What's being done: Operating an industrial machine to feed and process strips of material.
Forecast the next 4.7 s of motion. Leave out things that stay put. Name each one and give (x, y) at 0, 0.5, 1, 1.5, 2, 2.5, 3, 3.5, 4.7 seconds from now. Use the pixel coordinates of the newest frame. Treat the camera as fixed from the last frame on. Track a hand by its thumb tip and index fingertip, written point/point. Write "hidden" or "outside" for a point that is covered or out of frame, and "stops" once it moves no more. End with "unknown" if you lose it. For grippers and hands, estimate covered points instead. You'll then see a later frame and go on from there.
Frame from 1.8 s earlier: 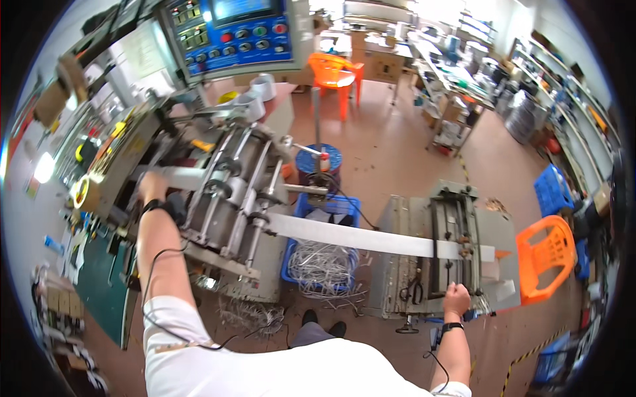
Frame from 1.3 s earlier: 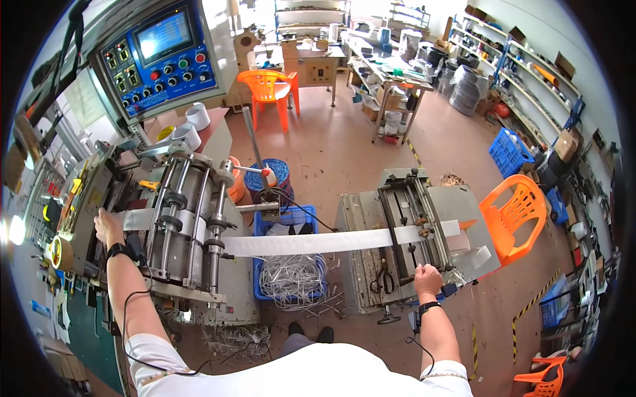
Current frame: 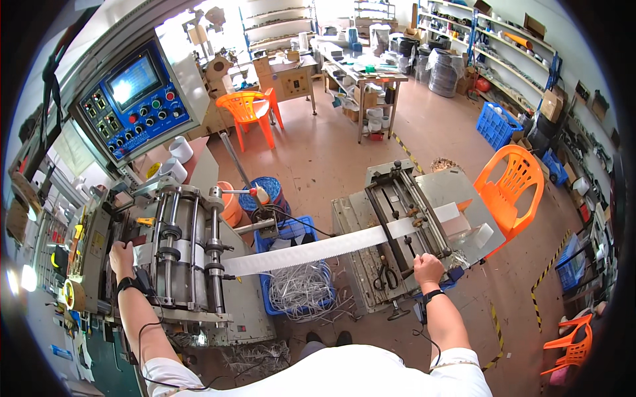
long white material strip: (290, 257) (280, 260) (277, 261) (275, 261) (270, 262) (264, 262) (266, 262) (270, 262) (286, 263)
left hand: (124, 242)/(122, 246) (133, 263)/(132, 256) (122, 268)/(119, 273) (119, 255)/(117, 258) (126, 255)/(123, 264) (117, 246)/(121, 266) (129, 251)/(128, 248) (123, 273)/(122, 276) (119, 271)/(119, 276)

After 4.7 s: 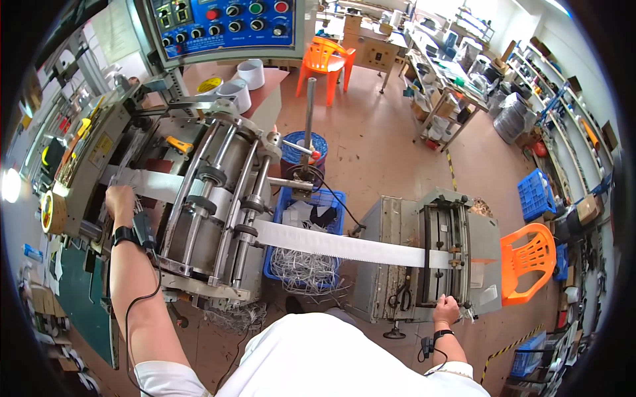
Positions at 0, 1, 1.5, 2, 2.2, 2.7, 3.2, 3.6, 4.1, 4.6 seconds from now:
long white material strip: (318, 243) (310, 242) (313, 243) (307, 243) (313, 243) (315, 237) (310, 238) (309, 238) (301, 242) (301, 239)
left hand: (124, 188)/(122, 193) (138, 179)/(139, 175) (128, 188)/(127, 188) (124, 176)/(117, 182) (122, 167)/(116, 178) (117, 158)/(112, 166) (117, 157)/(113, 170) (127, 165)/(120, 175) (131, 175)/(122, 185) (133, 175)/(128, 180)

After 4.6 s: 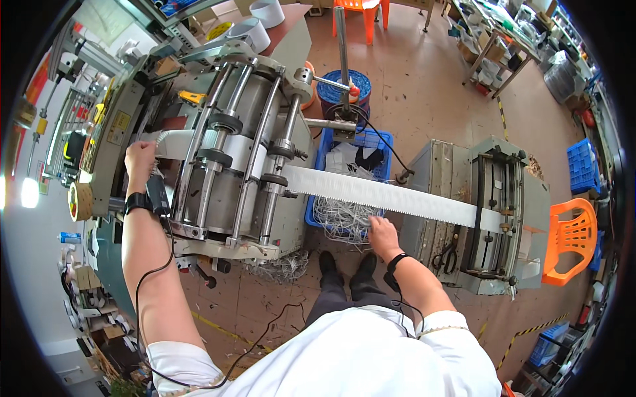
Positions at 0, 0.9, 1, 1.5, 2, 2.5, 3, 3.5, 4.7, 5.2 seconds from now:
long white material strip: (343, 188) (358, 182) (359, 181) (363, 182) (368, 188) (367, 186) (363, 185) (356, 182) stops
left hand: (153, 140)/(149, 146) (162, 145)/(169, 130) (165, 142)/(172, 127) (145, 166)/(146, 168) (142, 138)/(139, 140) (139, 122)/(138, 128) (137, 140)/(139, 140) (141, 133)/(143, 138) (160, 140)/(159, 143) (146, 159)/(144, 160)
right hand: (370, 236)/(371, 225) (466, 265)/(468, 259) (476, 264)/(478, 256) (486, 262)/(489, 256) (482, 264)/(482, 267) (480, 262)/(480, 267) (479, 262)/(480, 266) (479, 261)/(479, 267) (485, 265)/(483, 271) (485, 258)/(484, 265)

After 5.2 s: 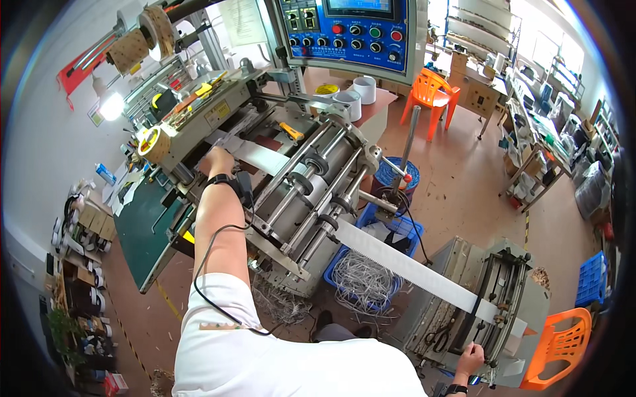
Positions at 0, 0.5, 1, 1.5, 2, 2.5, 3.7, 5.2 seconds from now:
left hand: (226, 155)/(223, 156) (234, 139)/(227, 144) (234, 130)/(234, 141) (228, 130)/(225, 131) (237, 132)/(231, 146) (242, 136)/(236, 148) (213, 207)/(203, 204) (197, 222)/(196, 212)

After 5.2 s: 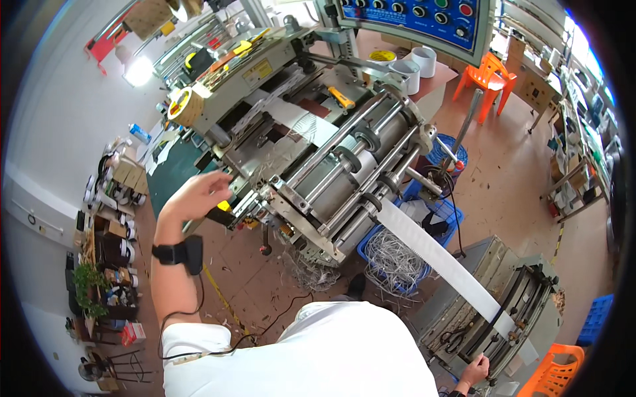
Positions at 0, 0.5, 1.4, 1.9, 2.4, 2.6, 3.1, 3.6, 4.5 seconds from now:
long white material strip: (419, 241) (415, 239) (408, 238) (406, 236) (411, 239) (414, 240) (424, 246) stops
thin white scrap strip: hidden hidden (416, 273) (370, 259) hidden hidden hidden hidden hidden
left hand: (229, 192)/(228, 180) (301, 122)/(305, 116) (242, 109)/(253, 123) (254, 120)/(250, 127) (272, 108)/(263, 115) (284, 106)/(274, 111) (275, 104)/(260, 105) (288, 106)/(274, 106) (291, 108)/(279, 111)
right hand: (483, 353)/(480, 358) (460, 348)/(456, 353) (418, 279)/(424, 274) (375, 280)/(377, 277) (438, 325)/(439, 322) (473, 349)/(474, 347) (479, 355)/(476, 359) stops

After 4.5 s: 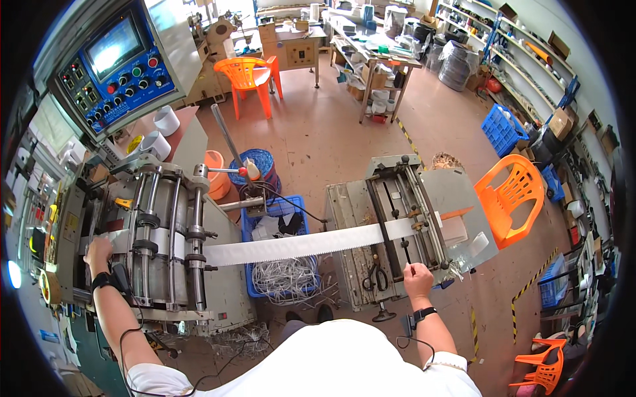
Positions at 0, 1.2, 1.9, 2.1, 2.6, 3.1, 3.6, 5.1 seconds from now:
long white material strip: (278, 248) (270, 248) (283, 248) (280, 248) (281, 248) (284, 246) (265, 251) (277, 247)
left hand: (105, 236)/(101, 244) (99, 260)/(98, 261) (90, 244)/(88, 247) (90, 241)/(88, 244) (94, 231)/(96, 236) (97, 223)/(95, 229) (104, 231)/(106, 231) (96, 231)/(93, 240)

